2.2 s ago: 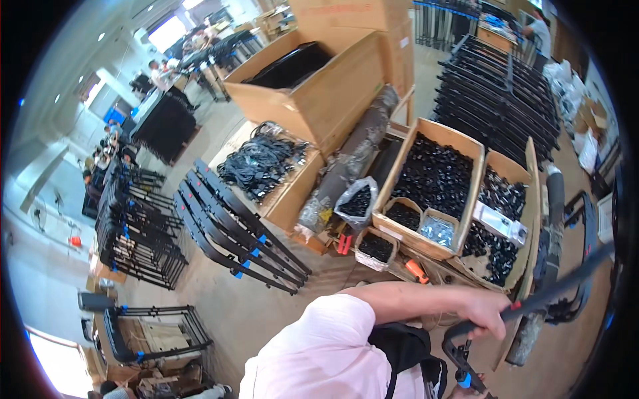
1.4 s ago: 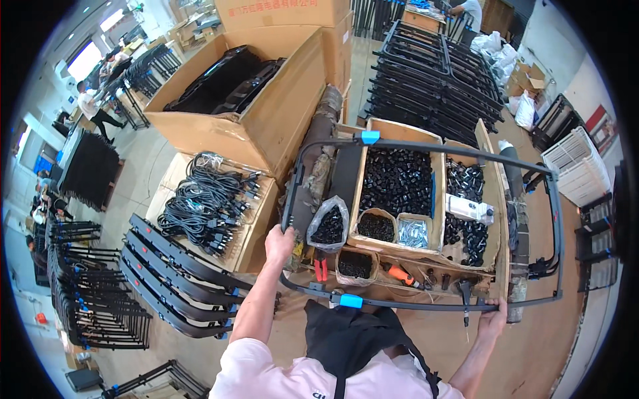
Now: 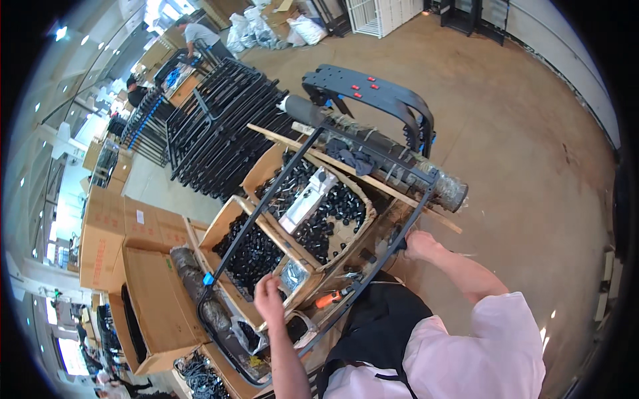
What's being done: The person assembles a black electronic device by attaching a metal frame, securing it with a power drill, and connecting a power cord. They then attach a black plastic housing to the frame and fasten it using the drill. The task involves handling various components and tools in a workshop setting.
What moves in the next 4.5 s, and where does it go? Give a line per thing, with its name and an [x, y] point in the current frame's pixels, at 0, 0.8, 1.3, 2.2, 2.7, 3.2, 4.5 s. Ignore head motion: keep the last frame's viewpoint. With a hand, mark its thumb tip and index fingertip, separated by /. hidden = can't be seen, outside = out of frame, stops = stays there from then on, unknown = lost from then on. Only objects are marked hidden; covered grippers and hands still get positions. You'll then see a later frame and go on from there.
pneumatic power drill: [402, 242] [462, 166] [461, 167] [453, 167] [449, 160] [330, 100] [310, 98]
left hand: [270, 281]/[271, 276] [459, 151]/[460, 152] [458, 154]/[460, 156] [459, 153]/[461, 156] [461, 146]/[465, 149] [328, 89]/[335, 90] [306, 89]/[312, 88]
right hand: [409, 254]/[412, 248] [460, 182]/[469, 186] [461, 182]/[464, 170] [458, 191]/[461, 191] [455, 183]/[459, 183] [339, 115]/[349, 118] [320, 110]/[328, 111]

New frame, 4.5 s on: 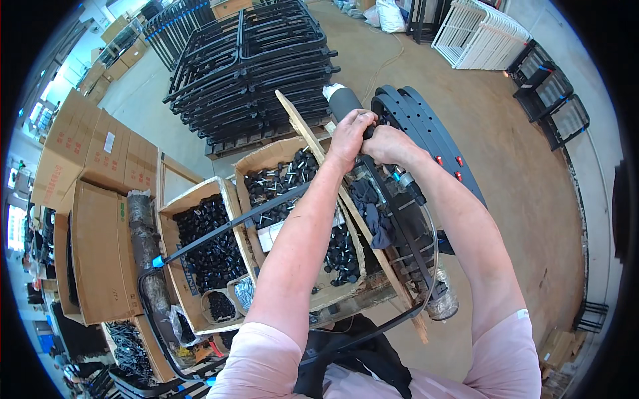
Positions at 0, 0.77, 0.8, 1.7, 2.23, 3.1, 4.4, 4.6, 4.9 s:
pneumatic power drill: [369, 134] [369, 123] [370, 124] [212, 200] [217, 206] [209, 203] [299, 386] [303, 382] [307, 375]
left hand: [369, 115]/[376, 117] [371, 107]/[378, 115] [367, 106]/[374, 115] [201, 183]/[213, 186] [209, 188]/[220, 188] [198, 183]/[210, 184] [297, 384]/[300, 378] [302, 381]/[306, 375] [306, 379]/[309, 371]
right hand: [369, 151]/[375, 153] [371, 149]/[374, 151] [369, 149]/[371, 150] [214, 217]/[229, 216] [218, 223]/[234, 227] [213, 225]/[221, 220] [303, 397]/[319, 385] [305, 395]/[321, 380] [312, 385]/[322, 372]

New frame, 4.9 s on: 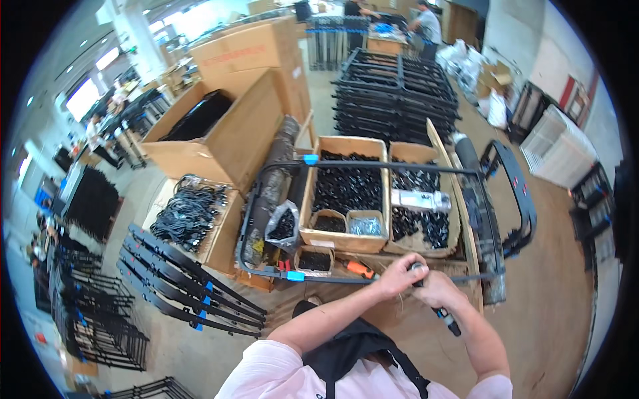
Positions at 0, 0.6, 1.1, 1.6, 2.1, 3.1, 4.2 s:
pneumatic power drill: [418, 277] [426, 268] [355, 235] [315, 212] stops
left hand: [426, 270]/[425, 269] [434, 261]/[433, 262] [347, 212]/[350, 224] [309, 193]/[308, 206] [309, 191]/[307, 203] [312, 187]/[303, 197] [311, 192]/[303, 203]
right hand: [415, 293]/[421, 289] [421, 286]/[429, 277] [357, 252]/[365, 226] [315, 220]/[316, 198] [313, 218]/[316, 195] [311, 214]/[321, 190] [309, 218]/[314, 203]

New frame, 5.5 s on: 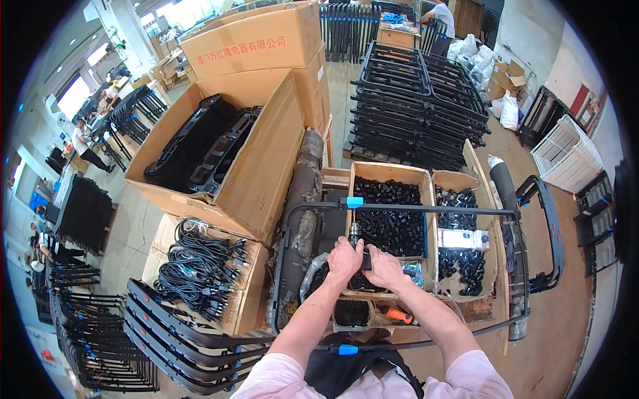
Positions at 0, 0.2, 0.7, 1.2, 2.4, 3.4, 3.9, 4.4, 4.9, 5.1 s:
pneumatic power drill: [364, 258] [364, 257] [365, 254] [363, 252] [368, 259] [337, 388] [341, 383] [340, 379] stops
left hand: [362, 242]/[343, 244] [361, 241]/[343, 243] [362, 237]/[345, 238] [361, 233]/[344, 234] [367, 241]/[349, 241] [331, 377]/[328, 377] [338, 369]/[334, 372] [336, 363]/[330, 365] stops
right hand: [366, 272]/[371, 248] [365, 271]/[371, 247] [365, 267]/[371, 239] [364, 264]/[368, 238] [366, 273]/[367, 252] outside/[341, 382] [346, 396]/[348, 375] [343, 393]/[348, 369] [344, 389]/[347, 367] [341, 389]/[343, 375]

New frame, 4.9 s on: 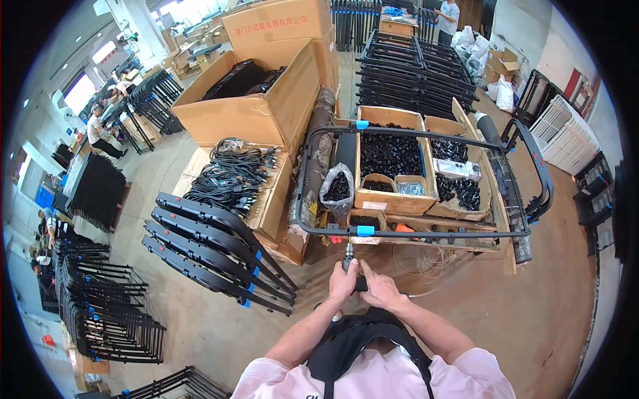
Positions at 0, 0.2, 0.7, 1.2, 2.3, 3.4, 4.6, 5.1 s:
pneumatic power drill: [358, 280] [357, 281] [356, 286] [363, 291] [367, 283] [364, 291] [466, 241] [467, 242]
left hand: [355, 260]/[347, 270] [354, 260]/[347, 270] [353, 266]/[347, 274] [361, 272]/[357, 280] [365, 263]/[352, 270] [363, 277]/[355, 282] [429, 206]/[428, 203] [437, 206]/[436, 202]
right hand: [363, 294]/[365, 267] [360, 295]/[361, 276] [358, 300]/[360, 281] [367, 305]/[370, 282] [368, 298]/[375, 263] [370, 307]/[370, 290] [465, 255]/[471, 243] [482, 217]/[480, 216]

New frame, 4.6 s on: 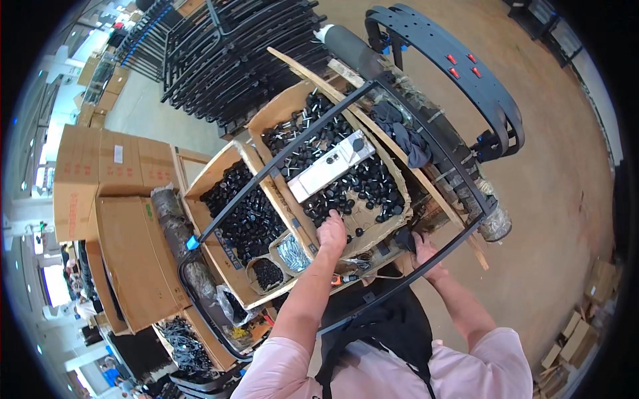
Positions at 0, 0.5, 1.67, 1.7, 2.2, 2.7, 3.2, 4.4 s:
black threaded foot knob: hidden hidden [434, 242] [436, 240] [457, 236] [477, 234] [488, 227] [487, 222]
left hand: [337, 222]/[334, 219] [346, 217]/[342, 213] [366, 83]/[366, 74] [366, 84]/[367, 74] [371, 87]/[374, 76] [370, 83]/[371, 70] [372, 80]/[375, 74] [368, 78]/[368, 72]
right hand: [414, 252]/[416, 231] [395, 255]/[395, 246] [429, 249]/[429, 238] [433, 248]/[433, 237] [455, 244]/[457, 231] [475, 243]/[479, 228] [487, 236]/[491, 223] [488, 233]/[490, 218]

